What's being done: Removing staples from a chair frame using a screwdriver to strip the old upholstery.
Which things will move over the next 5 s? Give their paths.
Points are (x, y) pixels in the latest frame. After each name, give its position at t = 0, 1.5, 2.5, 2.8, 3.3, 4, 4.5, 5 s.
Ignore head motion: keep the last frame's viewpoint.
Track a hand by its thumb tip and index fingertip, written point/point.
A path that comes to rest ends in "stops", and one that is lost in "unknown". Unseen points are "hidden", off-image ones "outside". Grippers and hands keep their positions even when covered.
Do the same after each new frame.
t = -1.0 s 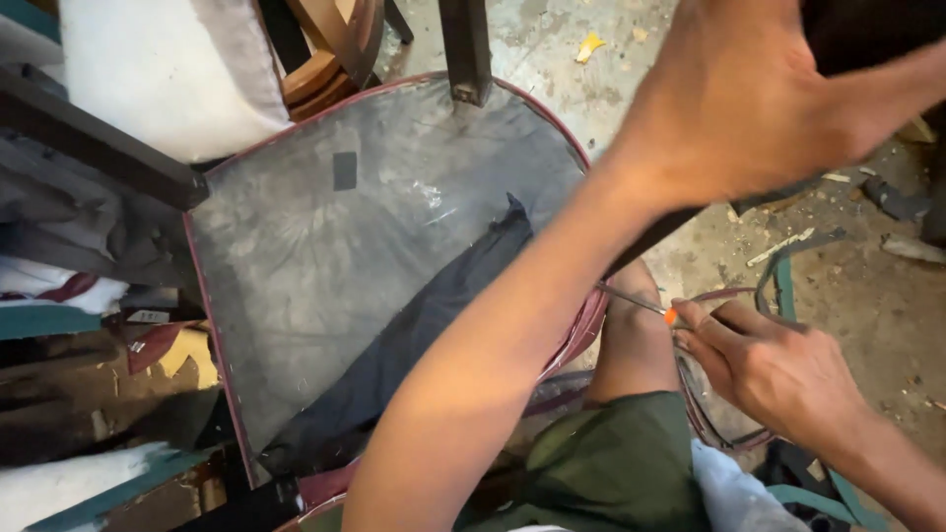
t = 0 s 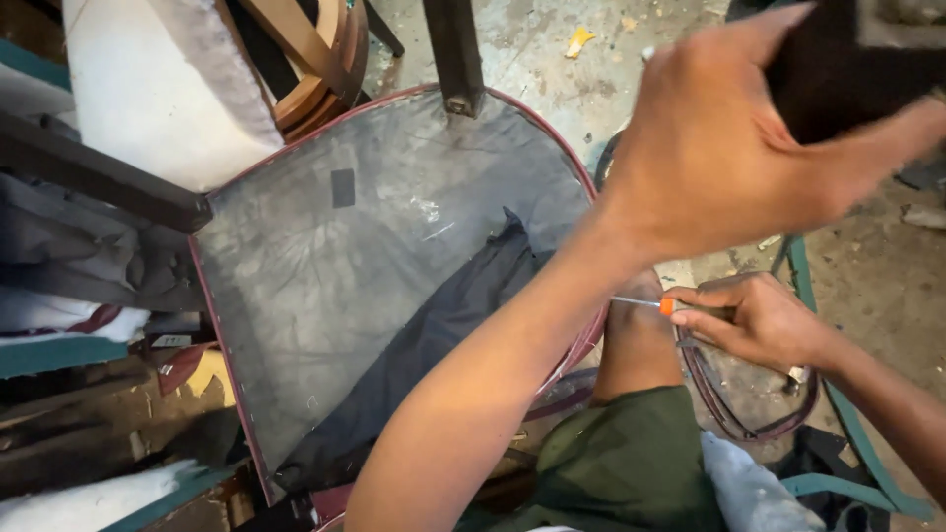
screwdriver with orange and grey handle: (671, 307) (654, 295) (668, 339) (656, 335) (659, 320) (644, 292) (669, 295) (663, 290)
left hand: (934, 119)/(795, 131) (595, 327)/(571, 310) (588, 347)/(591, 344) (587, 355)/(592, 343) (589, 342)/(591, 350) (579, 321)/(551, 306) (580, 322)/(559, 320) (580, 320)/(562, 323)
right hand: (681, 318)/(662, 291) (665, 289)/(646, 305) (683, 354)/(669, 337) (672, 360)/(659, 320) (672, 324)/(644, 316) (674, 283)/(664, 289) (689, 288)/(715, 313) (674, 282)/(698, 304)

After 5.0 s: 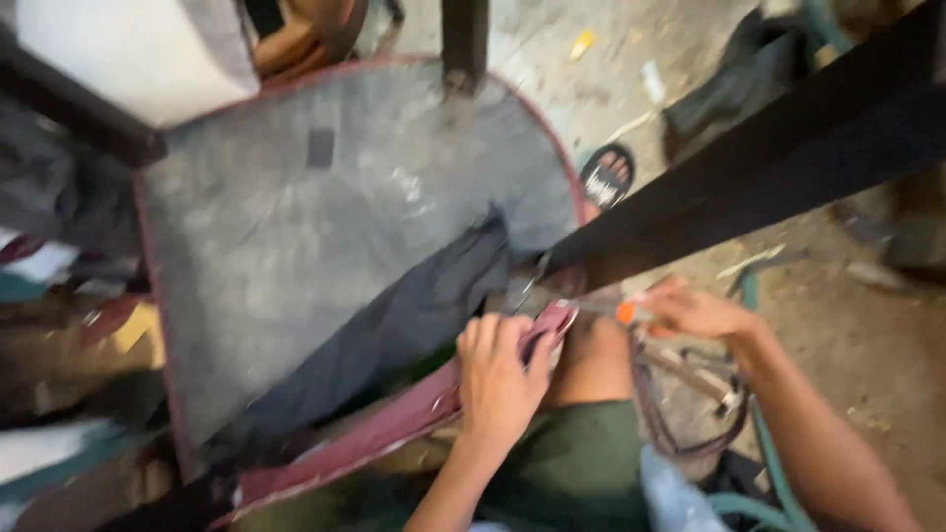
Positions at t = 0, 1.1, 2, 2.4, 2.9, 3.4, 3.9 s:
screwdriver with orange and grey handle: (628, 312) (634, 356) (620, 368) (615, 367) (615, 360) (607, 371) (599, 395)
left hand: (548, 334)/(530, 334) (549, 348)/(557, 307) (540, 340)/(567, 300) (535, 343)/(568, 301) (548, 341)/(517, 312) (514, 346)/(512, 337) (511, 352)/(507, 358)
right hand: (640, 305)/(659, 330) (639, 341)/(652, 384) (641, 366)/(633, 397) (638, 371)/(630, 401) (621, 379)/(629, 358) (627, 388)/(623, 365) (613, 412)/(618, 391)

